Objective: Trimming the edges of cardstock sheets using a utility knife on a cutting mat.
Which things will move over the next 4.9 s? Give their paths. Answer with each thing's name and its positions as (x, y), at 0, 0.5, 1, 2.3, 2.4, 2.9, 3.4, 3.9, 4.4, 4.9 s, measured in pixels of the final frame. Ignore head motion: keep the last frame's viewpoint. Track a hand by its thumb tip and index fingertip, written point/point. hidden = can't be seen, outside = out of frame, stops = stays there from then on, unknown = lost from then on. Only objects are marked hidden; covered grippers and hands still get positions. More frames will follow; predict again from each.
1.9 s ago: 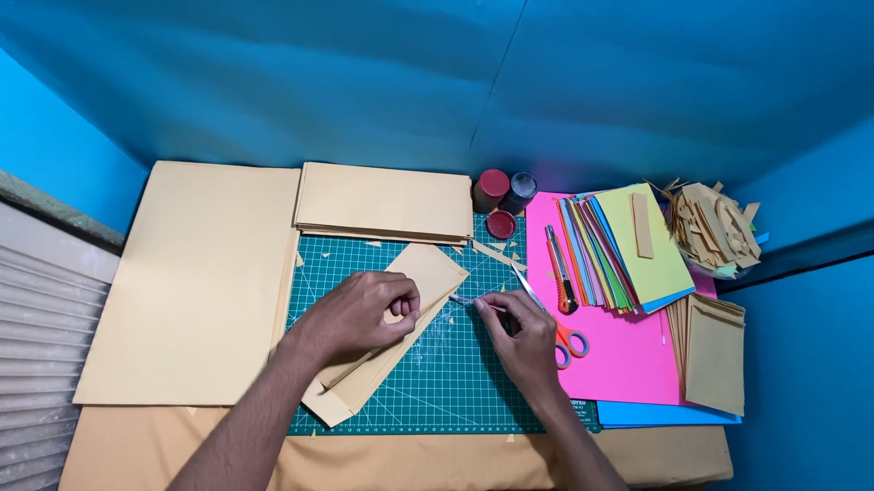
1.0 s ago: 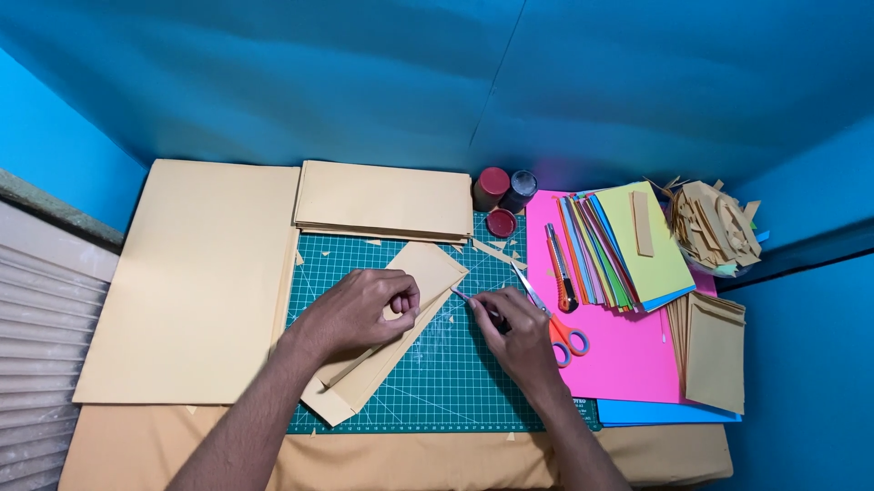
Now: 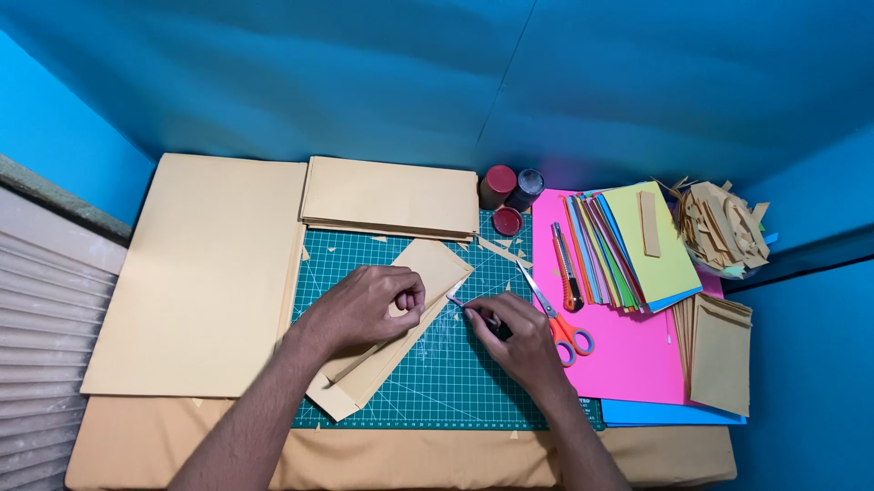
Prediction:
cotton swab glue applicator: (467, 308) (464, 309) (463, 311) (463, 312) (461, 317) (461, 310) (460, 313) (494, 300) (495, 299) (503, 295)
left hand: (422, 313)/(415, 311) (422, 312)/(414, 311) (422, 312)/(413, 312) (420, 312)/(412, 312) (421, 312)/(413, 312) (420, 312)/(412, 312) (421, 313)/(413, 312) (430, 296)/(438, 288) (444, 302)/(464, 280) (445, 322)/(456, 297)
right hand: (468, 311)/(467, 303) (469, 310)/(466, 304) (468, 313)/(464, 306) (467, 312)/(464, 308) (464, 315)/(462, 313) (469, 310)/(464, 308) (465, 311)/(460, 311) (499, 304)/(494, 300) (501, 302)/(496, 298) (508, 299)/(504, 292)

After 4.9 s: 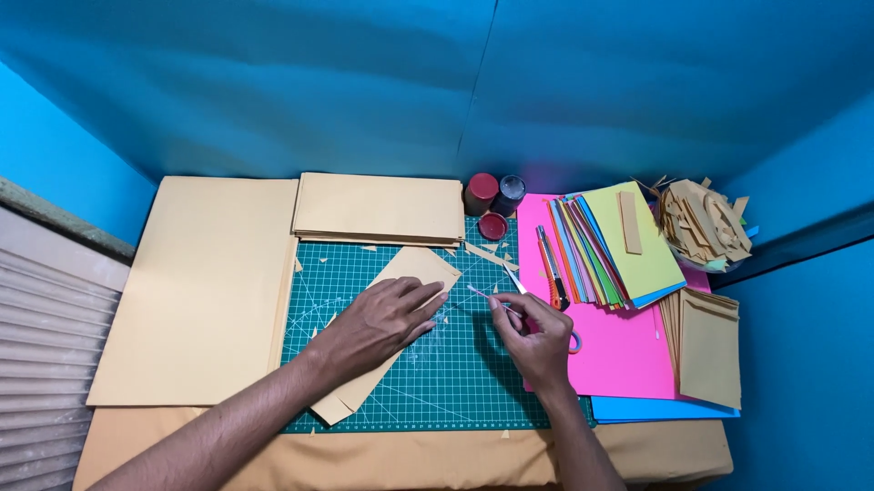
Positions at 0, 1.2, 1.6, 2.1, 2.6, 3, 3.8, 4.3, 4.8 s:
cotton swab glue applicator: (490, 297) (526, 286) (547, 195) (516, 183) (548, 179) (471, 306) (450, 322) (442, 328) (442, 332)
left hand: (434, 326)/(444, 301) (425, 341)/(401, 321) (397, 355)/(392, 340) (399, 343)/(383, 345) (395, 339)/(384, 346) (390, 336)/(384, 343) (391, 334)/(383, 340) (392, 335)/(385, 339) (388, 335)/(391, 339)
right hand: (496, 301)/(491, 294) (520, 284)/(522, 276) (552, 200)/(552, 199) (519, 183)/(521, 186) (555, 182)/(554, 181) (479, 309)/(477, 301) (456, 322)/(454, 317) (448, 328)/(447, 326) (449, 342)/(448, 325)

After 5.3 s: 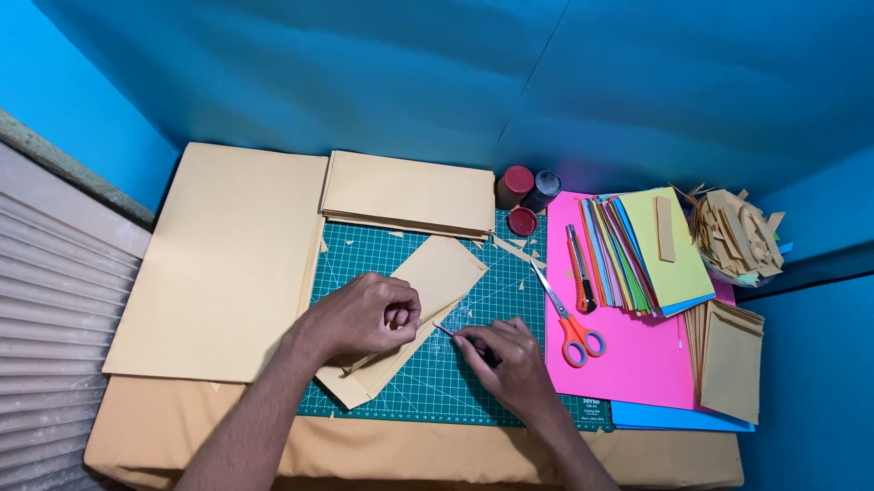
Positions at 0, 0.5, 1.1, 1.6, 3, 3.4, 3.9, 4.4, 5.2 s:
cotton swab glue applicator: (453, 336) (451, 334) (447, 342) (463, 327) (440, 346) (448, 341) (441, 343) (450, 339) (496, 355)
left hand: (412, 325)/(414, 327) (411, 324)/(414, 328) (410, 326)/(413, 329) (410, 325)/(413, 329) (411, 324)/(412, 328) (411, 325)/(412, 328) (410, 325)/(412, 328) (409, 325)/(412, 328) (433, 331)/(456, 298)
right hand: (458, 345)/(459, 332) (456, 344)/(454, 328) (449, 350)/(449, 337) (465, 334)/(468, 325) (444, 354)/(444, 344) (450, 350)/(451, 337) (443, 353)/(445, 343) (452, 349)/(454, 339) (495, 363)/(497, 357)

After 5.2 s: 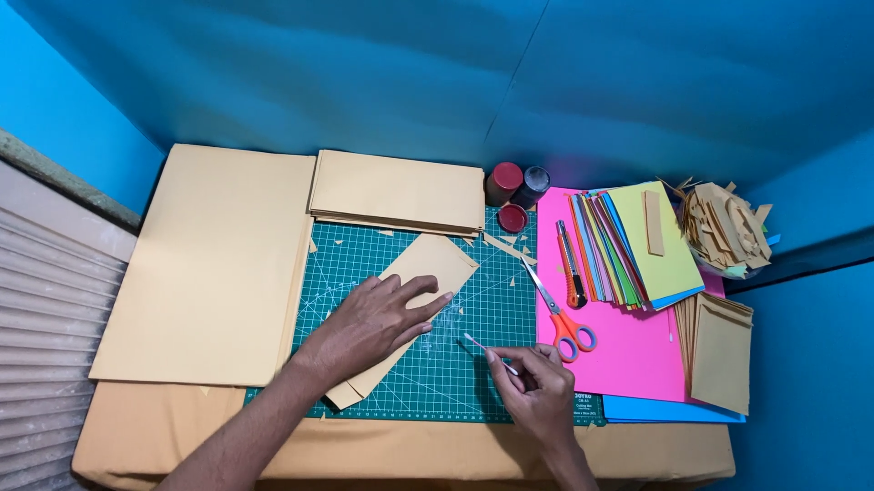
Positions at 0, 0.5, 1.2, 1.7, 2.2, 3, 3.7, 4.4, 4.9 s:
cotton swab glue applicator: (489, 352) (501, 351) (500, 352) (500, 353) (496, 355) (443, 348) (438, 341) (432, 345) (425, 352)
left hand: (425, 329)/(448, 296) (419, 335)/(442, 306) (398, 348)/(428, 330) (390, 338)/(402, 318) (392, 360)/(387, 315) (367, 345)/(402, 331) (401, 362)/(398, 327) stops
right hand: (488, 360)/(490, 354) (502, 360)/(500, 353) (501, 360)/(499, 353) (502, 361)/(501, 356) (499, 363)/(498, 355) (451, 359)/(450, 337) (444, 356)/(440, 336) (442, 364)/(437, 344) (433, 367)/(428, 352)

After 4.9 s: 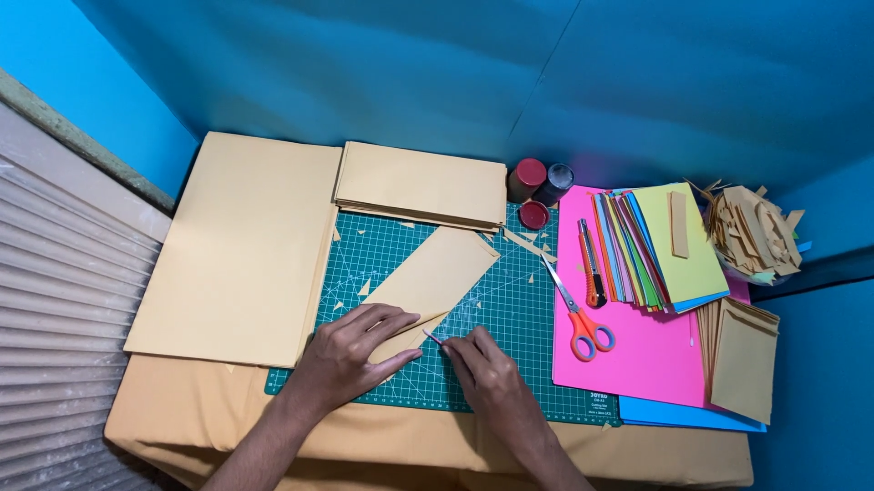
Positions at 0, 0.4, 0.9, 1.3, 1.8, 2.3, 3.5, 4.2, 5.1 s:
cotton swab glue applicator: (440, 342) (440, 342) (447, 333) (440, 341) (444, 339) (440, 343) (546, 328) (575, 310) (567, 170)
left hand: (417, 354)/(416, 315) (418, 354)/(417, 315) (417, 355)/(417, 316) (417, 354)/(416, 315) (410, 349)/(417, 315) (409, 349)/(418, 315) (446, 380)/(447, 301) (441, 381)/(439, 307) (442, 410)/(435, 324)
right hand: (448, 357)/(443, 342) (448, 355)/(443, 340) (454, 347)/(452, 330) (448, 354)/(444, 338) (451, 349)/(451, 342) (444, 353)/(445, 345) (552, 337)/(554, 323) (573, 324)/(579, 308) (570, 169)/(577, 168)

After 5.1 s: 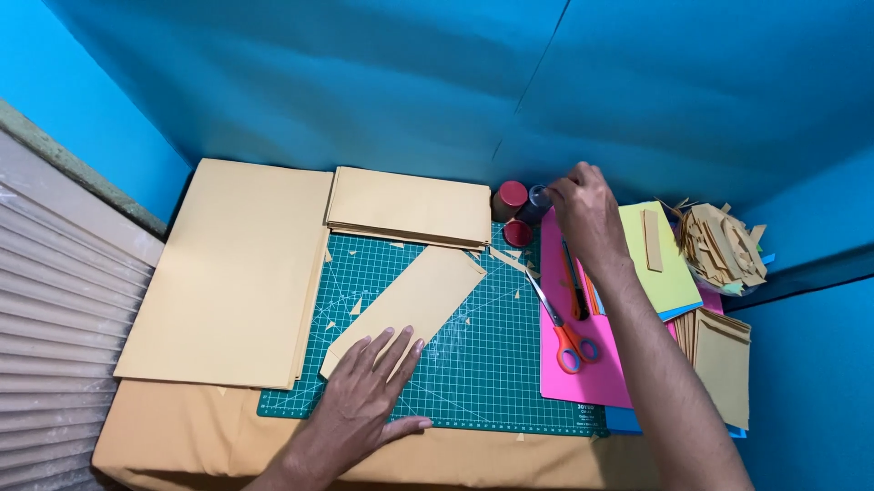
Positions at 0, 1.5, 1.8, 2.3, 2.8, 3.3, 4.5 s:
cotton swab glue applicator: (546, 192) (547, 272) (479, 327) (429, 368) (426, 370) (416, 381) (419, 380)
left hand: (432, 428)/(423, 342) (392, 402)/(399, 352) (387, 388)/(392, 357) (379, 367)/(382, 353) stops
right hand: (549, 191)/(555, 190) (546, 262)/(543, 252) (488, 338)/(483, 321) (436, 375)/(434, 365) (431, 375)/(431, 366) (421, 389)/(418, 377) (423, 386)/(422, 378)

